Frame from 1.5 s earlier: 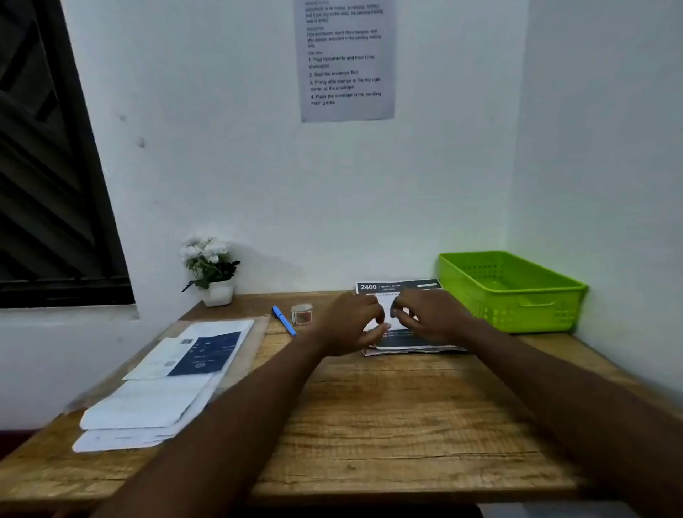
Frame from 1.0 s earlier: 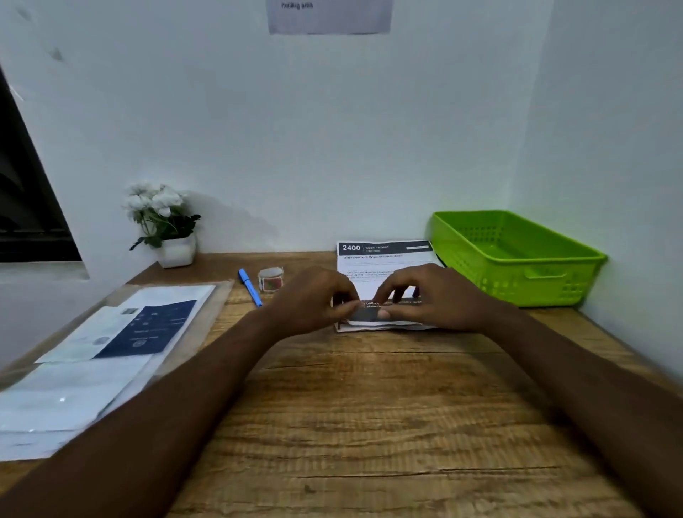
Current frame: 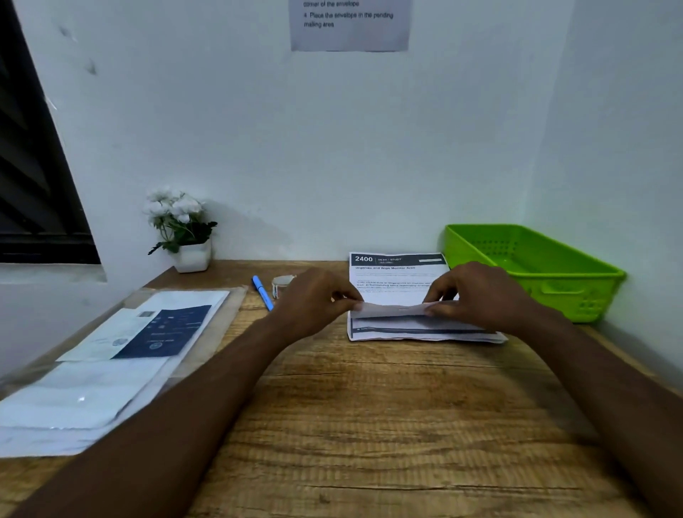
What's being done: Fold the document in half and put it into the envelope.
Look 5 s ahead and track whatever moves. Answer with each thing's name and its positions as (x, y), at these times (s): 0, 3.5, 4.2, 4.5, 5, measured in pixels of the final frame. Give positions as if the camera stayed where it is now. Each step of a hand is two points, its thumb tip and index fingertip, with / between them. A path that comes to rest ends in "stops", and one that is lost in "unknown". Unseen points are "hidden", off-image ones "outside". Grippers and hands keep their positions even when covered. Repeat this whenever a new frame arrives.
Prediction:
printed paper document: (399, 284) hidden (366, 357) (366, 361) (366, 371)

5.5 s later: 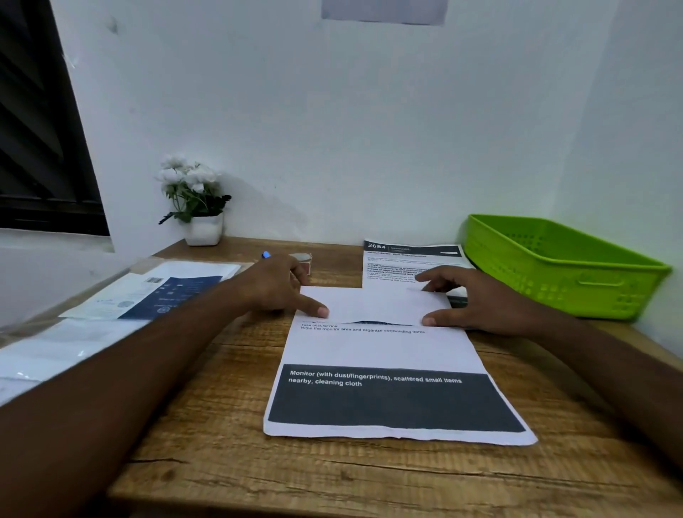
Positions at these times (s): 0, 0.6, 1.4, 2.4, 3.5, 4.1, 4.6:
left hand: (329, 311)/(309, 286) (325, 316)/(320, 295) (319, 325)/(321, 320) (327, 343)/(319, 322) (303, 365)/(334, 333) (327, 353)/(345, 325) (336, 374)/(338, 348)
right hand: (424, 322)/(416, 279) (425, 325)/(415, 267) (447, 329)/(422, 320) (432, 357)/(418, 321) (424, 374)/(391, 348) (385, 372)/(353, 342) (391, 378)/(362, 345)

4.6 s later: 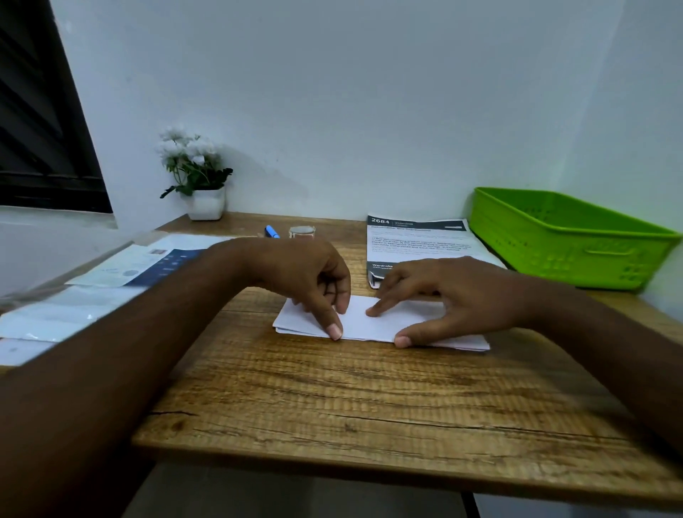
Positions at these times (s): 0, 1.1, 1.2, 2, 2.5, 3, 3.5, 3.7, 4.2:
white envelope: (66, 310) (66, 310) (66, 310) (114, 303) (99, 270) (197, 212) (263, 209) (284, 221) (318, 255)
left hand: (340, 338)/(342, 315) (249, 298)/(249, 296) (214, 296)/(211, 295) (62, 277)/(59, 287) outside/(8, 262) (127, 222)/(121, 224) (261, 145)/(246, 156) (308, 171)/(265, 181) (355, 246)/(344, 201)
right hand: (395, 340)/(366, 311) (353, 294)/(377, 300) (317, 305)/(330, 303) (91, 334)/(100, 323) (109, 266)/(110, 264) (286, 181)/(288, 205) (392, 193)/(375, 196) (395, 212)/(379, 214) (394, 240)/(390, 231)

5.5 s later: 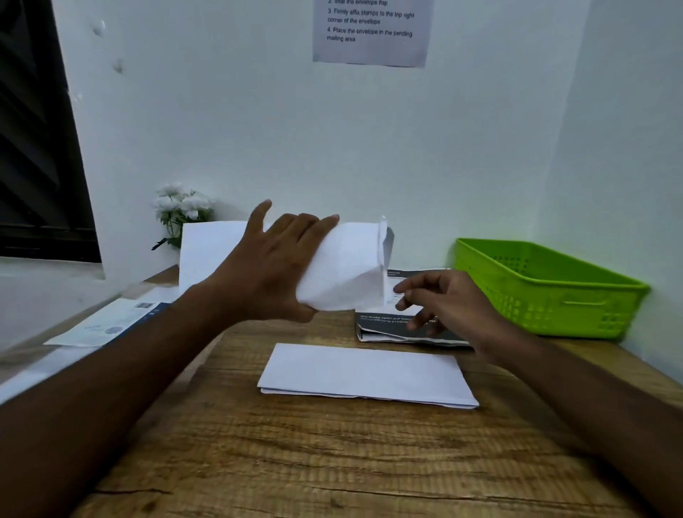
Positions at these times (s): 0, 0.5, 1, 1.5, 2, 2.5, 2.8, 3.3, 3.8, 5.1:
printed paper document: (367, 375) (366, 374) (410, 271) (409, 292) (421, 304) (418, 316) (412, 332) (392, 293) (388, 276) hidden
white envelope: (286, 265) (258, 262) (256, 257) (255, 253) (267, 260) (275, 272) (293, 288) (267, 271) (270, 272) (299, 290)
left hand: (312, 314)/(327, 220) (292, 313)/(301, 220) (279, 306)/(287, 214) (287, 298)/(288, 208) (288, 312)/(307, 211) (302, 324)/(328, 228) (315, 343)/(349, 249) (300, 319)/(316, 227) (309, 319)/(317, 225) (332, 338)/(342, 235)
right hand: (406, 295)/(395, 292) (381, 389)/(357, 329) (421, 266)/(417, 249) (416, 281)/(413, 256) (420, 294)/(406, 269) (423, 301)/(405, 277) (400, 309)/(407, 281) (430, 277)/(432, 286) (421, 285)/(422, 273) (393, 292)/(394, 284)

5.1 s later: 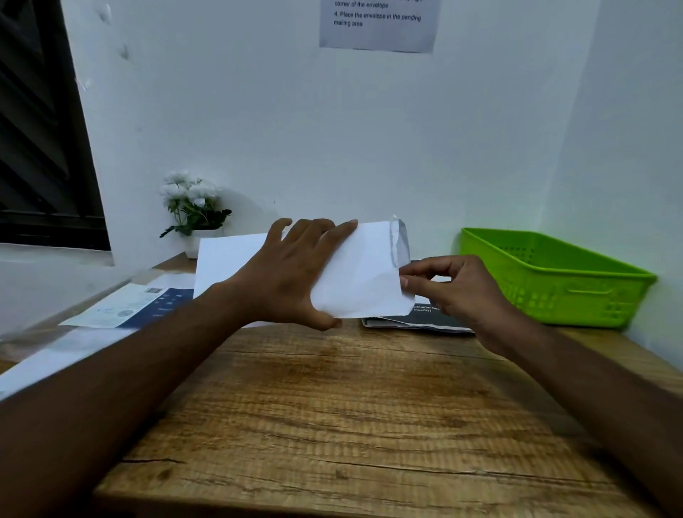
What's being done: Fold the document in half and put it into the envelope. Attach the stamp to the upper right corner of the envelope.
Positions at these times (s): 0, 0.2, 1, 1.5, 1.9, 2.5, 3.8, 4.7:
white envelope: (305, 276) (306, 277) (305, 278) (309, 277) (312, 286) (314, 268) (366, 231) (399, 373)
left hand: (338, 323)/(348, 222) (339, 325)/(346, 218) (348, 323)/(369, 250) (351, 327)/(376, 252) (395, 276)/(385, 222) (407, 203)/(395, 203) (303, 158)/(290, 145) (282, 342)/(294, 342)
right hand: (398, 279)/(399, 271) (407, 264)/(414, 264) (402, 267)/(399, 265) (402, 264)/(396, 265) (394, 272)/(402, 276) (403, 261)/(413, 264) (418, 263)/(420, 254) (511, 434)/(481, 393)

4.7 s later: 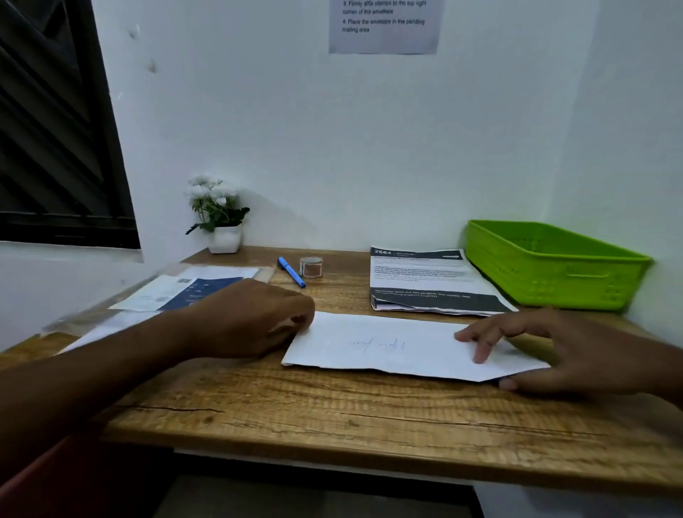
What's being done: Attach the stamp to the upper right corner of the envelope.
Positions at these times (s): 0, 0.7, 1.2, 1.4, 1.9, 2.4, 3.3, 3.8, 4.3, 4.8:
white envelope: (403, 345) (393, 345) (383, 343) stops
small stamp roll: (311, 267) (311, 267) (311, 267) (312, 266) (316, 263) (360, 268) (374, 271) (372, 268) (337, 259) (318, 266)
small orange and white stamp: hidden hidden hidden hidden hidden (369, 265) (382, 267) (380, 262) (384, 253) (383, 259)
left hand: (300, 320)/(310, 320) (347, 350)/(354, 317) (330, 318)/(331, 292) (335, 287)/(334, 262) (324, 269)/(319, 251) (361, 288)/(368, 256) (377, 293)/(381, 260) (375, 283)/(380, 265) (345, 274)/(347, 251) (308, 266)/(325, 247)
right hand: (502, 394)/(476, 360) (430, 352)/(396, 334) (389, 317)/(375, 307) (382, 278)/(376, 283) (395, 280)/(386, 284) (376, 275)/(377, 265) (385, 267)/(391, 266) (385, 260)/(389, 260) (390, 252)/(392, 253) (386, 262)/(391, 258)

